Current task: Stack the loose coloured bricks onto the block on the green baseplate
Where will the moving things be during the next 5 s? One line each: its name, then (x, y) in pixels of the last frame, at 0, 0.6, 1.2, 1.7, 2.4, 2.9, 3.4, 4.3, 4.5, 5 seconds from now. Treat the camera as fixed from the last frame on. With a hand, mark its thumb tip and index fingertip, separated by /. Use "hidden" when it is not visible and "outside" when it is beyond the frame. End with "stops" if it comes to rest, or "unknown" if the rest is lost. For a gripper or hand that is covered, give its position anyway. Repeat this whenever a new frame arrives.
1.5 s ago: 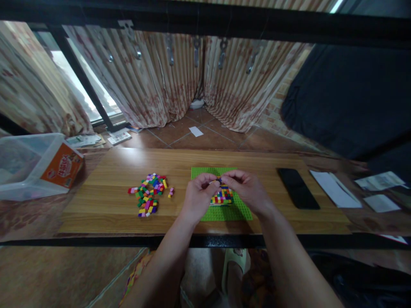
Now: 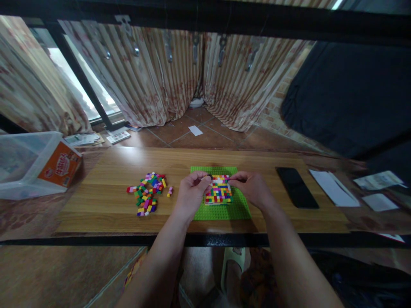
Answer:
small black brick: hidden (211, 178) (213, 179) (214, 178) (218, 180) (230, 183) (228, 182) hidden hidden hidden
left hand: (213, 178)/(211, 179) (214, 180)/(213, 182) (214, 182)/(213, 183) (216, 181)/(215, 180) (221, 182)/(218, 182) (214, 183)/(215, 182) (217, 189)/(221, 184) (215, 187)/(220, 186) (215, 187)/(218, 188) (217, 186)/(217, 180)
right hand: (229, 181)/(228, 182) (227, 182)/(228, 181) (226, 184)/(228, 181) (218, 181)/(217, 182) (220, 182)/(219, 186) (234, 184)/(232, 186) (229, 184)/(229, 184) (222, 181)/(226, 180) (221, 181)/(225, 181) (222, 177)/(220, 179)

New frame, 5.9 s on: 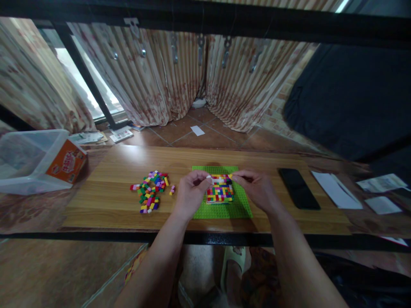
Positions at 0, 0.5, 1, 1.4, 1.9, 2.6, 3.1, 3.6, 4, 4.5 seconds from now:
small yellow brick: (231, 176) (223, 181) (222, 180) hidden hidden hidden hidden hidden hidden hidden
small white brick: (209, 177) (209, 178) (209, 179) (209, 179) (212, 179) (198, 173) (200, 174) (203, 175) (210, 177) (213, 179)
left hand: (214, 179)/(212, 180) (213, 181)/(211, 180) (213, 181)/(211, 181) (214, 182)/(212, 182) (217, 181)/(214, 181) (204, 173)/(200, 174) (206, 176)/(202, 176) (208, 177)/(206, 177) (213, 178)/(212, 179) (214, 180)/(214, 180)
right hand: (232, 177)/(229, 179) (225, 183)/(223, 184) (223, 183)/(228, 181) (222, 183)/(228, 182) (219, 180)/(216, 180) (224, 180)/(223, 181) (220, 183)/(221, 182) (220, 182)/(221, 183) (219, 175)/(216, 176) (216, 178)/(215, 180)

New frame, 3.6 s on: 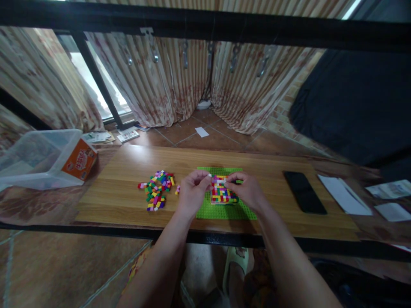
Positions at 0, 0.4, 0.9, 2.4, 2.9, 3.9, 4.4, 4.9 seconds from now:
small white brick: (209, 175) (215, 178) (219, 179) (222, 183) hidden hidden hidden hidden
long yellow brick: (173, 181) (173, 181) (173, 181) hidden hidden (217, 182) hidden hidden
left hand: (214, 177)/(212, 177) (219, 179)/(218, 179) (220, 181)/(219, 181) (174, 180)/(174, 180) (174, 181)/(172, 181) (216, 184)/(220, 182) (212, 181)/(214, 180) (215, 181)/(214, 182)
right hand: (225, 183)/(226, 183) (224, 176)/(221, 176) (221, 178)/(220, 181) (222, 183)/(223, 182) (243, 169)/(242, 169) (228, 175)/(227, 173) (218, 178)/(220, 174) (218, 180)/(219, 176)

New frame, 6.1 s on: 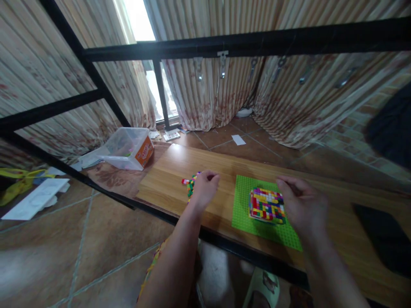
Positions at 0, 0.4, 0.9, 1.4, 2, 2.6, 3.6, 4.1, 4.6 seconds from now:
small purple brick: hidden hidden hidden (248, 184) (285, 199) (285, 202) (278, 203) (276, 204) hidden
small green brick: hidden hidden (203, 182) (242, 183) (280, 198) (256, 184) (255, 186) (262, 192) (267, 194)
small green brick: hidden hidden (203, 186) (239, 183) (275, 197) (253, 183) (253, 185) (259, 192) (264, 193)
left hand: (217, 177)/(218, 180) (166, 164)/(166, 163) (191, 165)/(192, 174) (252, 187)/(246, 189) (291, 206)/(287, 207) (266, 188)/(257, 188) (265, 191)/(259, 191) (271, 198)/(267, 200) (276, 198)/(271, 200)
right hand: (277, 181)/(274, 181) (197, 183)/(197, 185) (204, 178)/(202, 182) (253, 186)/(249, 186) (286, 199)/(279, 202) (288, 205)/(283, 204) (283, 204)/(287, 193) (277, 203)/(284, 192) (281, 197)/(279, 194)

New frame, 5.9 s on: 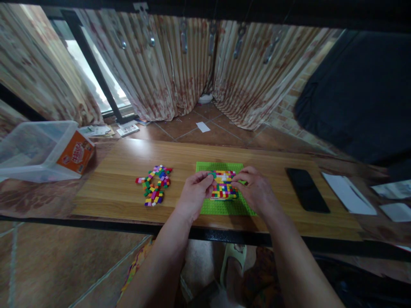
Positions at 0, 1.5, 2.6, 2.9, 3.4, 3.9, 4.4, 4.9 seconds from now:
small green brick: (214, 175) (224, 178) (226, 182) (227, 181) hidden hidden hidden hidden
small green brick: (211, 174) (222, 179) (211, 174) (211, 175) (212, 175) (216, 175) (221, 177) (225, 176)
left hand: (218, 176)/(213, 179) (230, 181)/(227, 183) (218, 177)/(213, 178) (217, 178)/(213, 179) (218, 178)/(214, 180) (221, 178)/(218, 181) (226, 179)/(223, 181) (218, 172)/(220, 176)
right hand: (233, 182)/(231, 184) (225, 175)/(223, 178) (227, 181)/(227, 182) (228, 181)/(231, 181) (225, 179)/(236, 180) (238, 172)/(240, 172) (223, 178)/(220, 176) (227, 178)/(222, 178)

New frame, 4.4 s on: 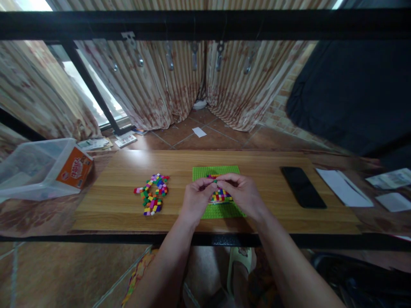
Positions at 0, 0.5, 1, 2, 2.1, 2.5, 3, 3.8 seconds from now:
left hand: (220, 183)/(218, 185) (212, 177)/(215, 180) (207, 175)/(208, 179) (196, 172)/(201, 175) (195, 172)/(200, 176) (190, 171)/(202, 175) (193, 169)/(207, 176) (193, 171)/(199, 177)
right hand: (217, 183)/(215, 181) (222, 182)/(217, 182) (220, 184)/(216, 186) (219, 178)/(225, 170) (219, 178)/(223, 171) (219, 178)/(221, 170) (208, 185)/(201, 184) (217, 184)/(215, 185)

